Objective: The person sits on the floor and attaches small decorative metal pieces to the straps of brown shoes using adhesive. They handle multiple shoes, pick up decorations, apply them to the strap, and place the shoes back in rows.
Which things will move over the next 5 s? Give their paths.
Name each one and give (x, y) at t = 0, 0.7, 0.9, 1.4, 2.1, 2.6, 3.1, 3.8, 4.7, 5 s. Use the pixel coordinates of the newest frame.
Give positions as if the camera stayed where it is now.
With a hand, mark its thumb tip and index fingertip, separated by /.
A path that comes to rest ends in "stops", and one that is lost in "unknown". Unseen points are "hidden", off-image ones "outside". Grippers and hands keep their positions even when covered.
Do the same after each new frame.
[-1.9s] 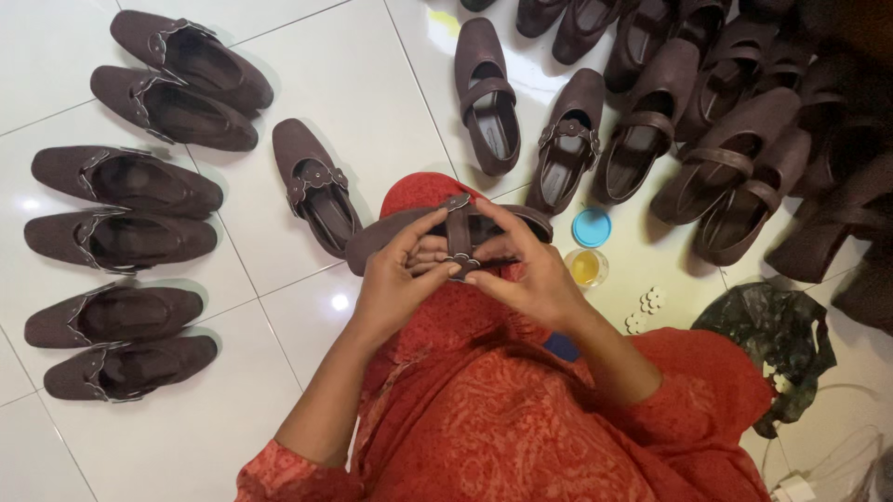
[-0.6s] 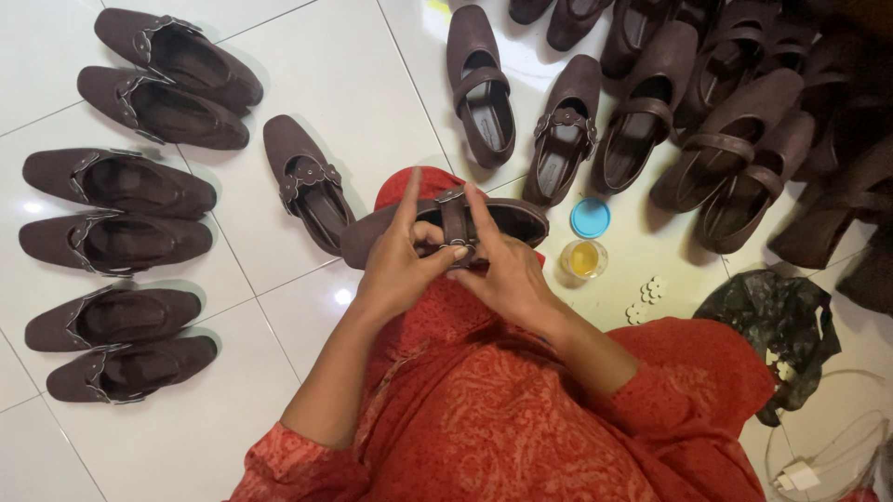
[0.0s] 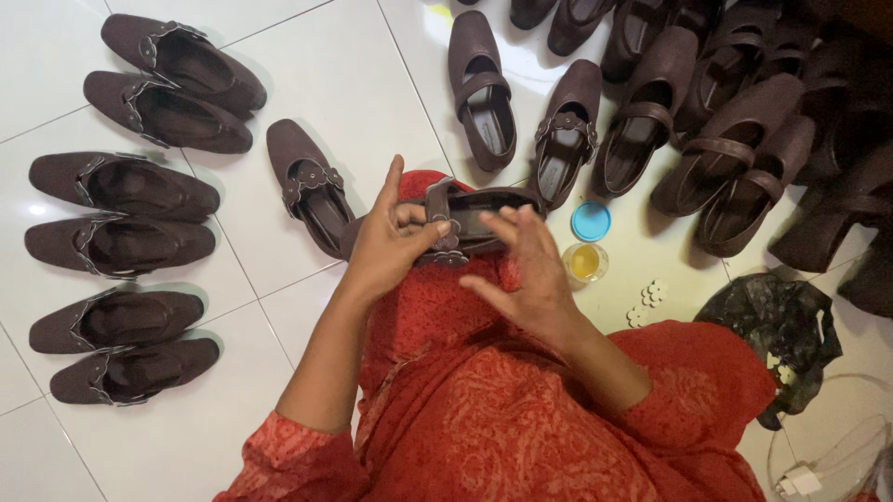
brown flower-strap shoe: (444, 227) (432, 228) (442, 243) (450, 260) stops
small flower decoration: hidden hidden hidden hidden (546, 272) (543, 274) (551, 270) (575, 291) (581, 297) (578, 299)
left hand: (443, 228)/(391, 163) (427, 263)/(380, 179) (427, 261)/(371, 178) (491, 318)/(491, 319) (555, 261)/(551, 258) (548, 271)/(541, 239) (551, 262)/(552, 255) (565, 291)/(568, 265) (562, 295)/(564, 250) (562, 295)/(563, 250)
right hand: (462, 283)/(530, 203) (633, 252)/(708, 238) (648, 278)/(727, 262) (664, 283)/(707, 255) (569, 280)/(588, 249) (549, 275)/(575, 250) (552, 287)/(576, 278) (619, 328)/(607, 306) (601, 330)/(597, 295) (601, 333)/(598, 301)

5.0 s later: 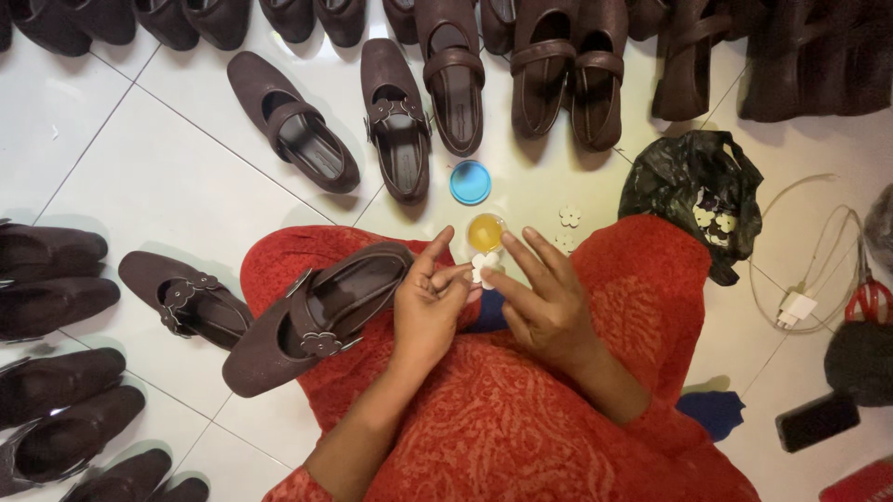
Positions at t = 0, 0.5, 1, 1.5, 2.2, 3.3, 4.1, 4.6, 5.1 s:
small flower decoration: (484, 269) (495, 305) (442, 287) (368, 287) (369, 306) (371, 319) stops
left hand: (465, 275)/(449, 231) (470, 306)/(468, 256) (363, 318)/(364, 290) (304, 282)/(270, 258) (332, 294)/(288, 262) (353, 318)/(292, 273) (364, 326)/(304, 280) stops
right hand: (512, 295)/(489, 270) (516, 297)/(535, 245) (468, 275)/(462, 195) (376, 269)/(352, 206) (378, 288)/(351, 227) (405, 260)/(410, 182) (389, 321)/(399, 231) (386, 319)/(393, 228) (420, 296)/(434, 232)

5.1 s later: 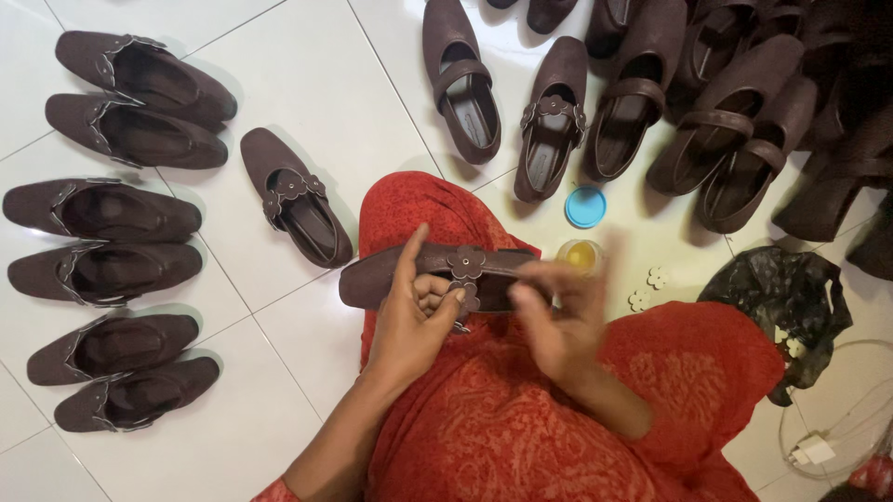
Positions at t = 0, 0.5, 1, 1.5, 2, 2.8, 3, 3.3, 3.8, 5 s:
brown flower-strap shoe: (442, 275) (443, 274) (443, 274) (440, 264) (445, 266) (449, 262) (448, 263) (455, 264) (401, 137) (364, 76)
brown flower-strap shoe: (296, 197) (296, 197) (296, 197) (296, 197) (296, 197) (296, 197) (296, 197) (296, 197) (297, 185) (315, 121)
small flower decoration: (466, 296) (470, 298) (467, 295) (462, 275) (462, 257) (468, 260) (464, 259) (474, 256) hidden hidden
left hand: (460, 295)/(420, 230) (465, 300)/(428, 230) (464, 296)/(423, 233) (464, 272)/(439, 224) (457, 251)/(424, 195) (466, 261)/(418, 197) (464, 260)/(422, 198) (355, 221)/(351, 207) (369, 225)/(349, 222) (411, 151)/(384, 132)
right hand: (522, 289)/(574, 239) (483, 284)/(489, 265) (477, 278)/(508, 262) (476, 265)/(471, 232) (498, 285)/(546, 239) (450, 301)/(507, 223) (460, 325)/(526, 246) (518, 316)/(518, 297) (461, 196)/(492, 130) (400, 127)/(377, 47)

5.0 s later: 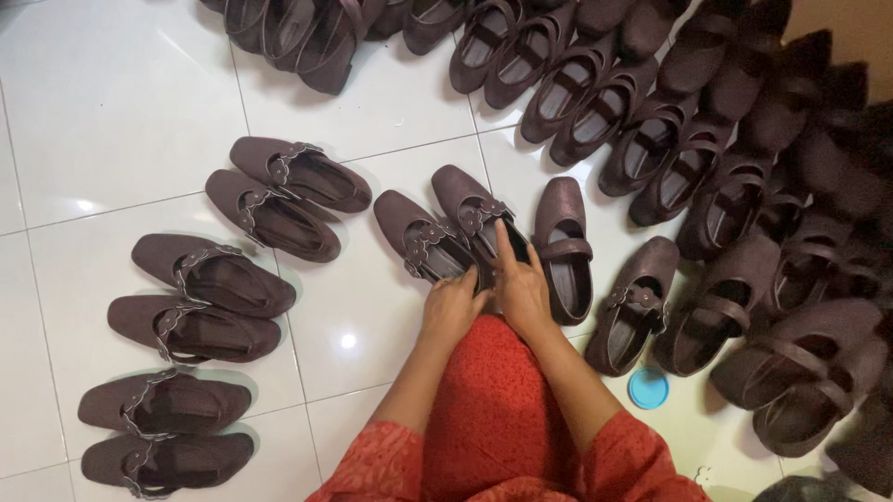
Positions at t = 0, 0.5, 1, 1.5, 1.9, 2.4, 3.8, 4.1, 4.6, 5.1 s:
brown flower-strap shoe: (481, 223) (478, 219) (479, 219) (476, 217) (479, 217) (481, 222) (487, 222) (481, 227) (497, 204) (502, 211)
left hand: (495, 286)/(475, 261) (335, 282)/(313, 267) (392, 299)/(355, 274) (379, 251)/(348, 235) (446, 287)/(396, 263) (436, 283)/(381, 260) (402, 301)/(368, 282) stops
right hand: (496, 269)/(503, 207) (454, 279)/(495, 215) (457, 263)/(490, 190) (476, 268)/(518, 204) (511, 271)/(510, 207) (441, 266)/(443, 205) (498, 265)/(529, 203) (565, 248)/(581, 188) (567, 240)/(563, 197) (528, 251)/(592, 199)

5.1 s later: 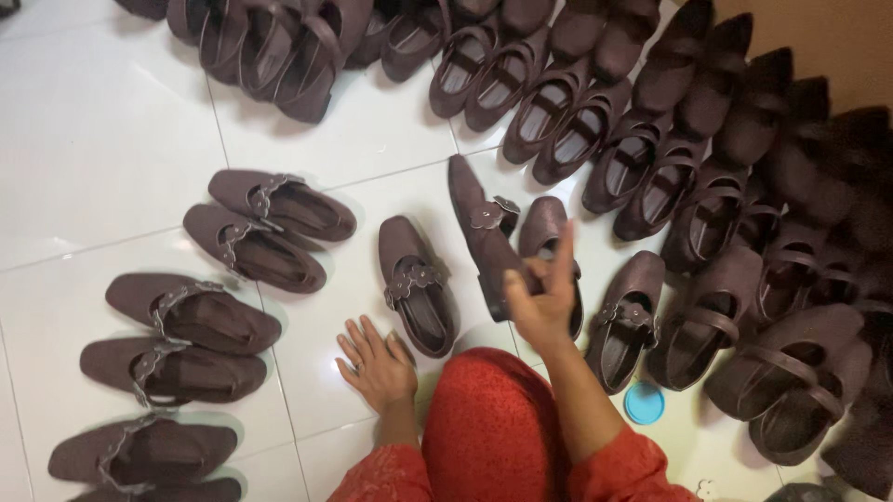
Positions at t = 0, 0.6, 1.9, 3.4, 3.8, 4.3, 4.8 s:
brown flower-strap shoe: (488, 234) (475, 246) stops
right hand: (517, 273)/(577, 219) (461, 275)/(519, 221) (422, 293)/(422, 249) (412, 305)/(423, 240) (413, 304)/(414, 227) (415, 301)/(403, 232) (413, 299)/(398, 233)

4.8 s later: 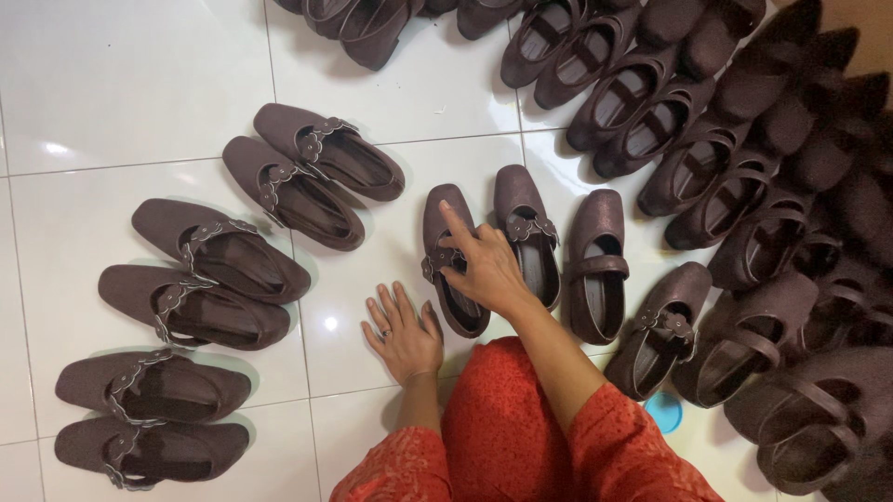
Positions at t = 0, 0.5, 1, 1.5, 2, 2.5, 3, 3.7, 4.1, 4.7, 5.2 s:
brown flower-strap shoe: (527, 231) (527, 231) (527, 231) (527, 231) (527, 231) (527, 231) (527, 231) (527, 231) (523, 235) (511, 247) (515, 249)
pair of brown flower-strap shoes: (313, 173) (313, 173) (313, 173) (313, 173) (311, 171) (306, 163) (313, 135) stops
pair of brown flower-strap shoes: (208, 279) (208, 279) (208, 279) (208, 279) (208, 279) (208, 279) (208, 279) (207, 275) (268, 301) stops
left hand: (425, 301)/(392, 276) (423, 299)/(390, 274) (415, 300)/(397, 273) (413, 297)/(397, 278) (346, 161)/(294, 188) (320, 158)/(306, 169) (341, 127)/(311, 135) (239, 259)/(219, 294) (294, 300)/(275, 310) (296, 303)/(281, 312) (297, 298)/(283, 307)
right hand: (447, 274)/(446, 203) (512, 301)/(563, 252) (485, 370)/(511, 328) (485, 359)/(509, 316) (488, 357)/(507, 320) (486, 355)/(504, 319) (489, 354)/(506, 317) (488, 354)/(511, 314) (494, 304)/(539, 245) (495, 291)/(517, 223) (489, 267)/(499, 202)

